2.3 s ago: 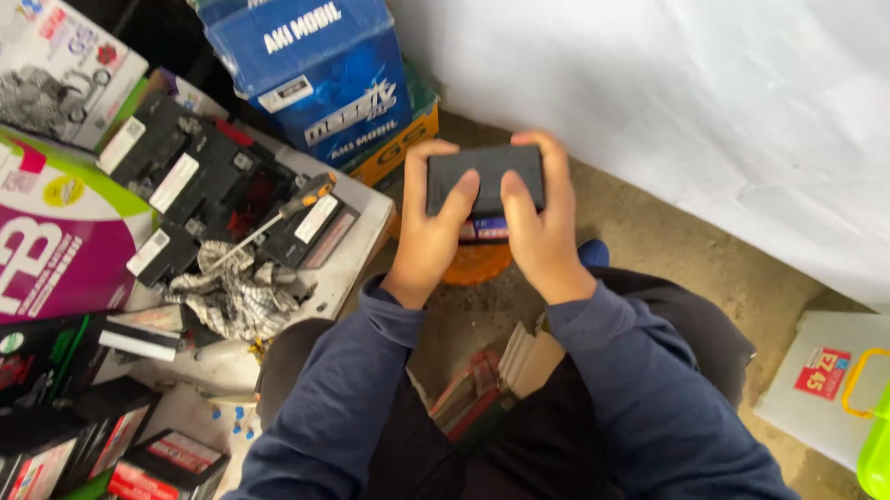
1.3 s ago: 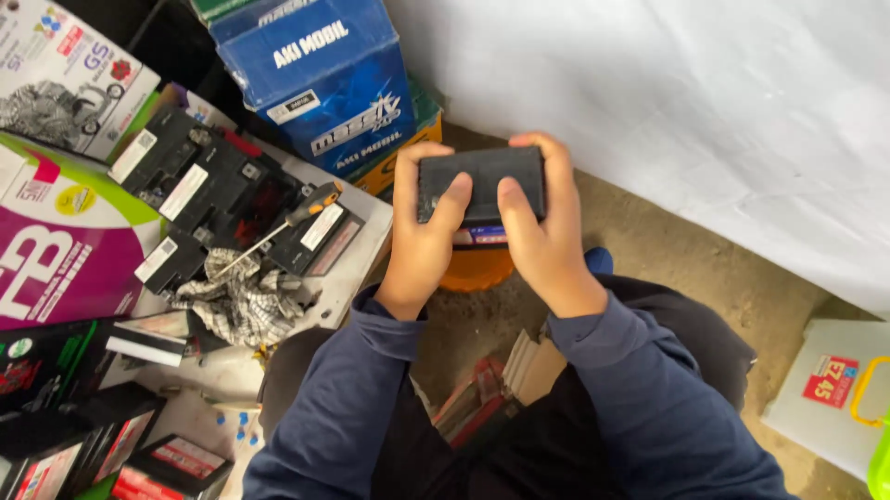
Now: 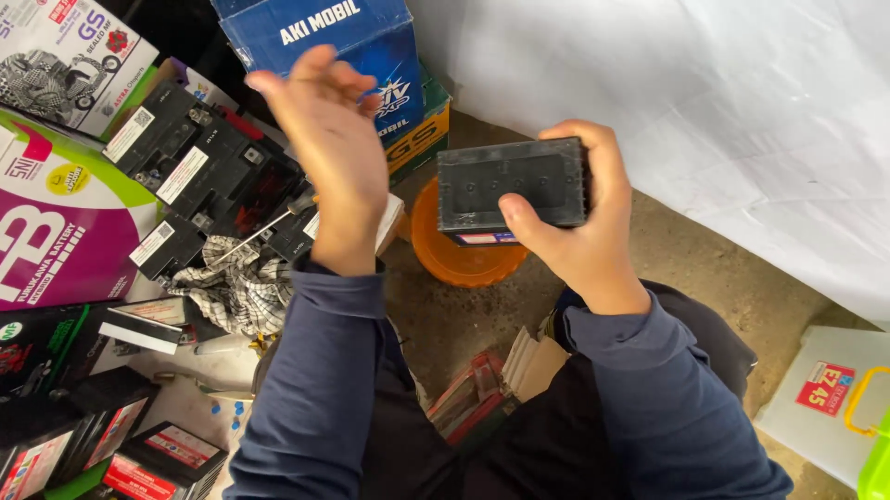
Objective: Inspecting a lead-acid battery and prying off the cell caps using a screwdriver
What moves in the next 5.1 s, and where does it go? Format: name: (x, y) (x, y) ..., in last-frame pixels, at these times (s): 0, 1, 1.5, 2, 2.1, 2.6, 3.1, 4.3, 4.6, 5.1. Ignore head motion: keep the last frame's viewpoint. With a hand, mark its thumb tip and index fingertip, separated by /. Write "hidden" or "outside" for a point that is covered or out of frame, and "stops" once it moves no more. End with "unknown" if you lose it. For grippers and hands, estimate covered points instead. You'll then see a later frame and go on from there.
black motorcycle battery with yellow logo: (512, 192) (508, 198) (527, 185) (492, 199) (500, 199) (510, 190) (496, 197) (497, 201) (512, 194) (504, 194)
left hand: (256, 95)/(338, 55) (334, 98)/(412, 90) (237, 102)/(314, 86) (320, 98)/(403, 86) (256, 101)/(347, 79) (297, 108)/(387, 106) (285, 112)/(366, 109) (315, 113)/(399, 108) (313, 113)/(417, 107) (336, 124)/(419, 115)
right hand: (509, 200)/(549, 139) (504, 216)/(547, 146) (528, 190)/(572, 133) (486, 219)/(532, 148) (496, 218)/(538, 149) (507, 198)/(557, 141) (493, 214)/(537, 145) (491, 222)/(538, 150) (503, 212)/(557, 142) (500, 213)/(548, 140)

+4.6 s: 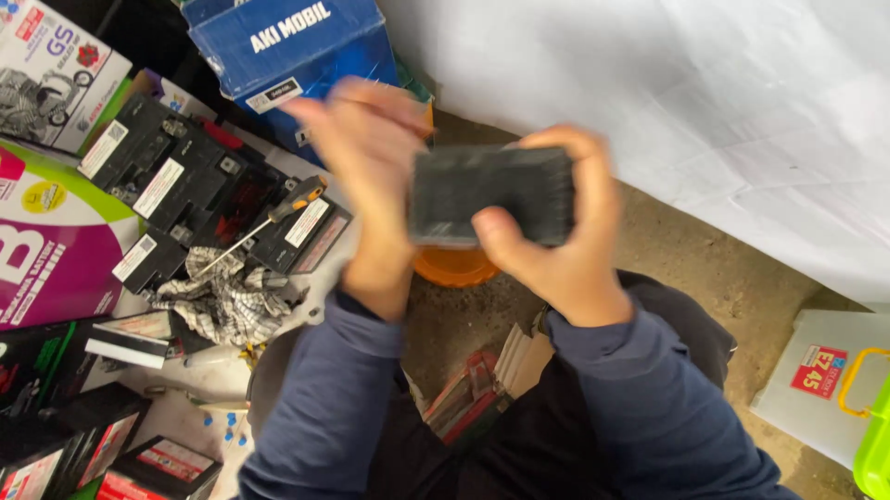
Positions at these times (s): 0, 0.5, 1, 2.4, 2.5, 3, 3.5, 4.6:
left hand: (287, 127)/(394, 115) (312, 136)/(396, 122) (277, 133)/(359, 128) (511, 248)/(466, 151) (508, 254)/(468, 155) (496, 252)/(457, 148) (509, 254)/(468, 154) (503, 257)/(460, 161)
right hand: (484, 216)/(532, 144) (482, 217)/(524, 142) (484, 218)/(523, 150) (733, 81)/(664, 38) (657, 81)/(587, 66) (793, 74)/(706, 34) (654, 82)/(586, 59) (760, 50)/(661, 13)

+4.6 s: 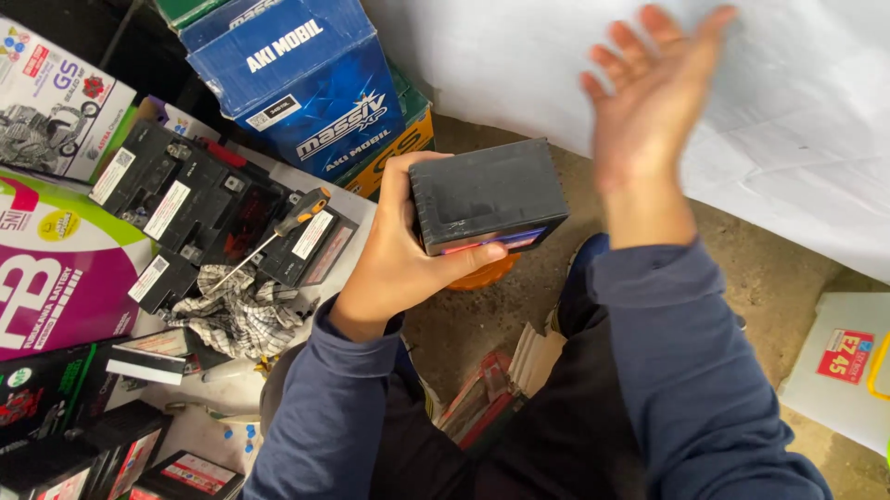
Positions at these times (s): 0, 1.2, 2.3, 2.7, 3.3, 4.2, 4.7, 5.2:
black motorcycle battery with yellow logo: (487, 197) (489, 196) (472, 183) (478, 187) (471, 196) (481, 198) (485, 181) (497, 184)
left hand: (494, 255)/(446, 163) (496, 254)/(445, 163) (474, 211)/(434, 142) (297, 132)/(406, 93) (231, 131)/(307, 103) (265, 124)/(353, 95) (209, 140)/(299, 115) (285, 144)/(319, 137)
right hand: (737, 32)/(639, 2) (644, 50)/(575, 37) (493, 179)/(487, 100) (464, 218)/(506, 122) (460, 245)/(517, 133) (470, 246)/(530, 138) (471, 221)/(529, 140) (467, 205)/(537, 146)

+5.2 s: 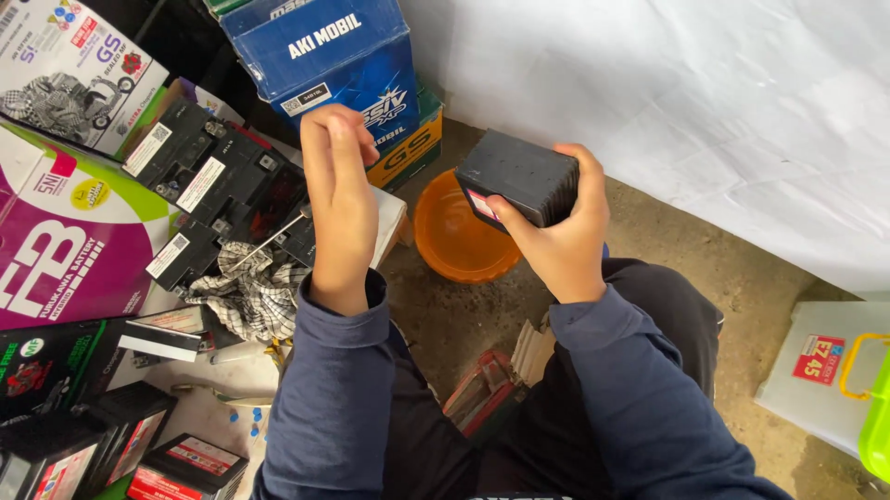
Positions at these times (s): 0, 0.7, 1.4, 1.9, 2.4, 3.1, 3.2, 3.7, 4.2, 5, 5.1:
black motorcycle battery with yellow logo: (517, 182) (535, 176) (521, 156) (502, 176) (487, 177) (498, 176) (509, 178) (501, 185) (497, 189) (513, 181) (503, 181)
left hand: (335, 126)/(362, 125) (369, 164)/(357, 151) (380, 175)/(371, 160) (379, 176)/(373, 157) (326, 87)/(398, 72) (345, 92)/(403, 84) (294, 87)/(357, 78) (349, 97)/(414, 92) (363, 97)/(426, 86) (303, 102)/(382, 90) (335, 104)/(414, 86)
right hand: (487, 200)/(557, 149) (504, 189)/(583, 144) (484, 174)/(568, 124) (478, 185)/(541, 139) (480, 215)/(526, 130) (487, 221)/(540, 129) (500, 224)/(555, 131) (491, 230)/(545, 135) (484, 230)/(540, 139) (501, 222)/(559, 134) (493, 221)/(550, 135)

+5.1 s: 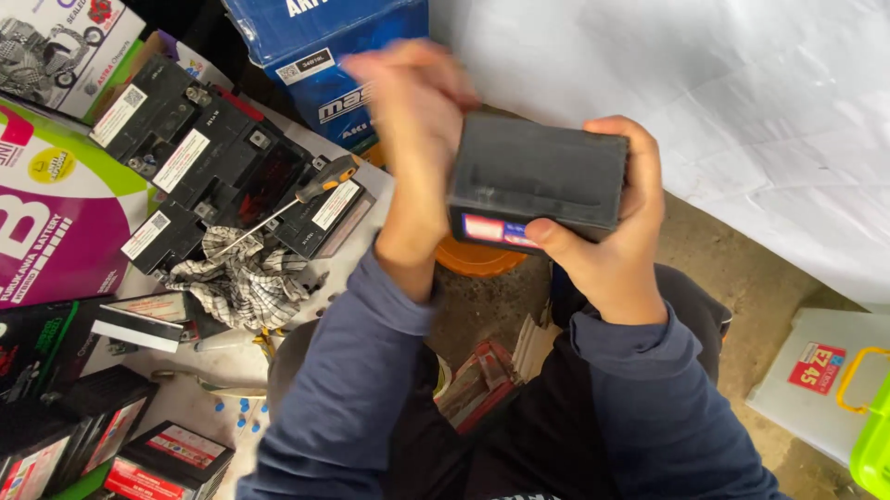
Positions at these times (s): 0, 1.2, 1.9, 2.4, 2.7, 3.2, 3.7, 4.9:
black motorcycle battery with yellow logo: (537, 182) (538, 168) (560, 176) (511, 166) (514, 176) (487, 231) (427, 324) (459, 357)
left hand: (347, 81)/(441, 65) (545, 206)/(500, 118) (558, 211)/(521, 121) (468, 121)/(456, 93) (478, 129)/(480, 138) (446, 164)/(487, 196) (321, 301)/(420, 292) (366, 337)/(399, 280)
right hand: (524, 228)/(594, 132) (783, 63)/(702, 5) (786, 86)/(731, 2) (532, 145)/(533, 78) (535, 110)/(536, 129) (556, 153)/(499, 161) (462, 262)/(418, 241) (526, 302)/(454, 294)

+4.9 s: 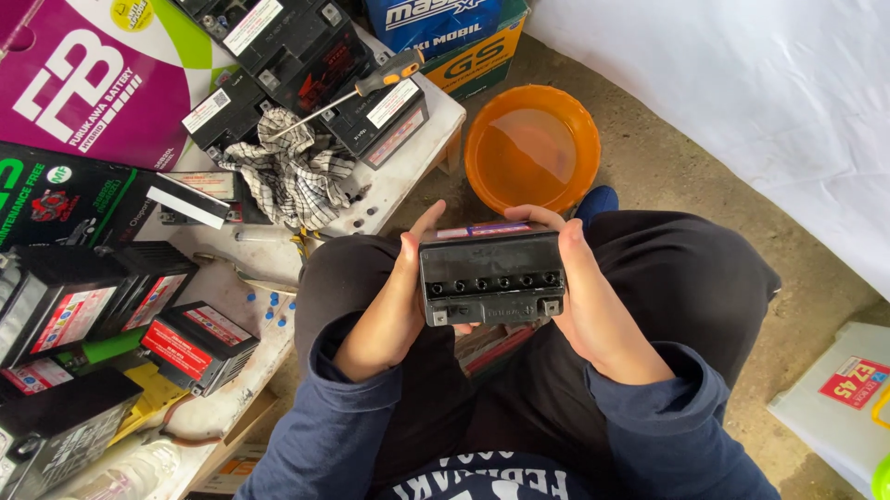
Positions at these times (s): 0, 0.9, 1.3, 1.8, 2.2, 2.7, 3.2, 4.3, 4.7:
black motorcycle battery with yellow logo: (492, 274) (531, 217) (492, 191) (462, 209) (465, 210) (463, 202) (476, 203) (587, 85) (546, 83)
screwdriver with black and orange handle: (349, 96) (349, 96) (349, 96) (360, 90) (416, 21) (704, 90) (723, 97) (647, 111) (663, 110)
left hand: (408, 231)/(444, 199) (550, 239)/(468, 179) (476, 191)/(459, 172) (445, 201)/(433, 190) (428, 209)/(453, 198) (418, 200)/(452, 177) (432, 200)/(464, 180) (568, 130)/(603, 16) (542, 77)/outside
right hand: (577, 220)/(501, 211) (569, 201)/(532, 200) (631, 127)/(549, 160) (405, 86)/(409, 25) (478, 0)/outside (802, 59)/(838, 5) (778, 64)/(817, 9) (695, 102)/(698, 97) (719, 99)/(713, 98)

